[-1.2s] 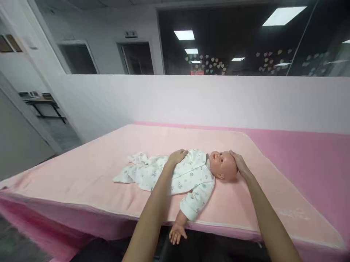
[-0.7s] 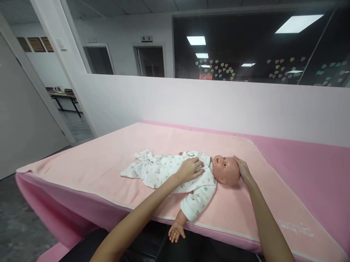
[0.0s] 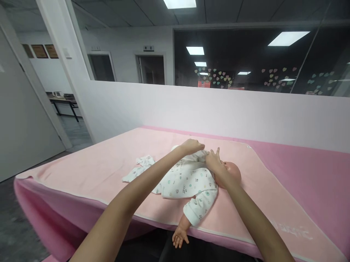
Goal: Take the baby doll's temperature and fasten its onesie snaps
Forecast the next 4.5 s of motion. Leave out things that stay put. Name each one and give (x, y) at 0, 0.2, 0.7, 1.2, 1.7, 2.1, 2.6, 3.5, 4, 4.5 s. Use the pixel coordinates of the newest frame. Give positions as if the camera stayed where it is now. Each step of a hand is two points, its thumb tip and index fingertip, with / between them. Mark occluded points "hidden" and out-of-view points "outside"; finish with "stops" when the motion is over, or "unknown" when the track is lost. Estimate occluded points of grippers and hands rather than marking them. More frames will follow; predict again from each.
thermometer with blue end: hidden (208, 160) (219, 153) (238, 202) stops
left hand: (199, 148)/(200, 150) (194, 158)/(198, 158) (201, 176)/(199, 171) (207, 170)/(208, 172) (202, 162)/(204, 162) (205, 168)/(207, 166) (204, 171)/(206, 168) (204, 172)/(207, 168) (192, 174)/(192, 173) (189, 170)/(193, 167)
right hand: (205, 161)/(204, 161) (215, 161)/(214, 162) (239, 158)/(234, 160) (247, 208)/(245, 203) (207, 172)/(202, 163) (206, 171)/(203, 165) (206, 171)/(202, 165) (207, 170)/(203, 167) (199, 174)/(195, 174) (194, 172)/(194, 170)

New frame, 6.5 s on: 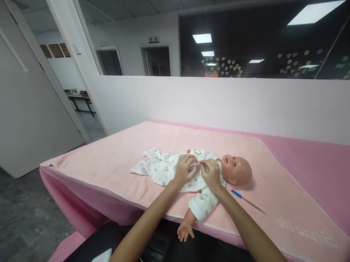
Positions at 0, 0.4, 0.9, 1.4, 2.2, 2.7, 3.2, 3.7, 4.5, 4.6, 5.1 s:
left hand: (196, 165)/(198, 164) (190, 169)/(192, 166) (178, 164)/(183, 161) (184, 168)/(186, 166) (184, 169)/(185, 167) (183, 168)/(186, 167) (184, 168)/(186, 168) (184, 167)/(186, 169) (181, 168)/(181, 170) (180, 166)/(179, 171) (170, 163)/(172, 162)
right hand: (202, 164)/(199, 165) (202, 167)/(197, 166) (187, 166)/(185, 166) (189, 166)/(185, 166) (188, 167)/(184, 166) (190, 168)/(183, 166) (190, 167)/(184, 165) (191, 166)/(186, 166) (193, 163)/(191, 167) (194, 164)/(191, 167) (223, 185)/(220, 185)

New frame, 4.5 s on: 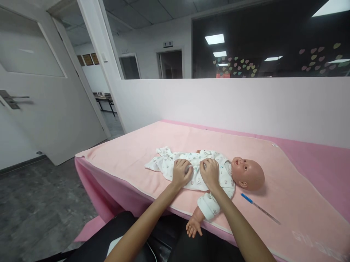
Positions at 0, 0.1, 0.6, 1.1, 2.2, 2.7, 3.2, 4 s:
thermometer with blue end: (260, 208) (260, 208) (260, 208) (267, 207) (223, 153) (337, 158) (287, 187) (253, 206)
left hand: (191, 166)/(191, 169) (190, 165)/(189, 169) (180, 161)/(182, 160) (190, 151)/(193, 152) (192, 155)/(195, 156) (193, 156)/(196, 156) (194, 156)/(197, 157) (221, 164)/(221, 165)
right hand: (203, 162)/(200, 166) (203, 163)/(200, 166) (232, 187)/(230, 186) (274, 207)/(273, 207) (219, 144)/(223, 159) (263, 154)/(256, 147) (243, 169)/(244, 169) (257, 203)/(255, 204)

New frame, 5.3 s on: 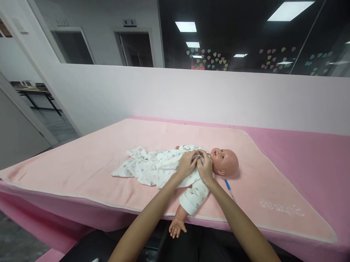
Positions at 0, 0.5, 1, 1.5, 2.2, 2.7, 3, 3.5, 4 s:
left hand: (198, 156)/(200, 157) (197, 155)/(201, 156) (198, 158)/(202, 155) (198, 158)/(200, 156) (185, 161)/(188, 159) stops
right hand: (200, 159)/(197, 150) (201, 159)/(197, 150) (201, 159)/(198, 149) (202, 158)/(200, 148) (194, 160)/(190, 159) (191, 162)/(189, 160) (192, 161)/(189, 161) (192, 161)/(188, 160) (192, 162)/(188, 164)

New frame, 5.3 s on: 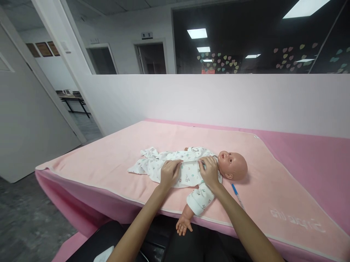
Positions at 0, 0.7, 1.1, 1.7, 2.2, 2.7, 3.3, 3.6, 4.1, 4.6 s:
thermometer with blue end: (237, 196) (237, 196) (237, 196) (237, 196) (234, 191) (235, 199) (245, 201) (220, 159) (206, 148) hidden
left hand: (180, 164)/(183, 163) (182, 166)/(183, 165) (171, 166)/(175, 162) (201, 158)/(205, 158) (205, 161)/(206, 160) (201, 150)/(200, 156) (200, 142)/(202, 143) (203, 138)/(204, 140) (201, 139)/(202, 140) (201, 139)/(201, 140)
right hand: (201, 162)/(198, 163) (201, 161)/(198, 163) (202, 161)/(198, 162) (204, 161)/(198, 157) (235, 194)/(232, 192) (241, 209)/(247, 206) (255, 210)/(254, 207) (231, 162)/(228, 166) (207, 142)/(210, 136) (206, 143)/(208, 138)

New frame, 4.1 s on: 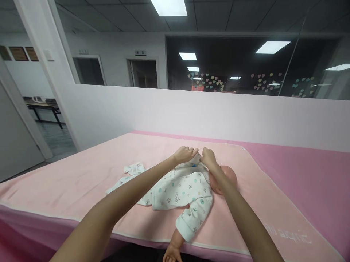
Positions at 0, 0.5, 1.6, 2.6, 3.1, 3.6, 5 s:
left hand: (192, 152)/(192, 154) (192, 153)/(192, 154) (165, 187)/(171, 185) (191, 163)/(185, 170) stops
right hand: (198, 156)/(201, 150) (197, 157)/(199, 152) (207, 175)/(207, 181) (231, 164)/(229, 163) (228, 163)/(225, 164) (229, 163)/(225, 163) (228, 163)/(223, 166)

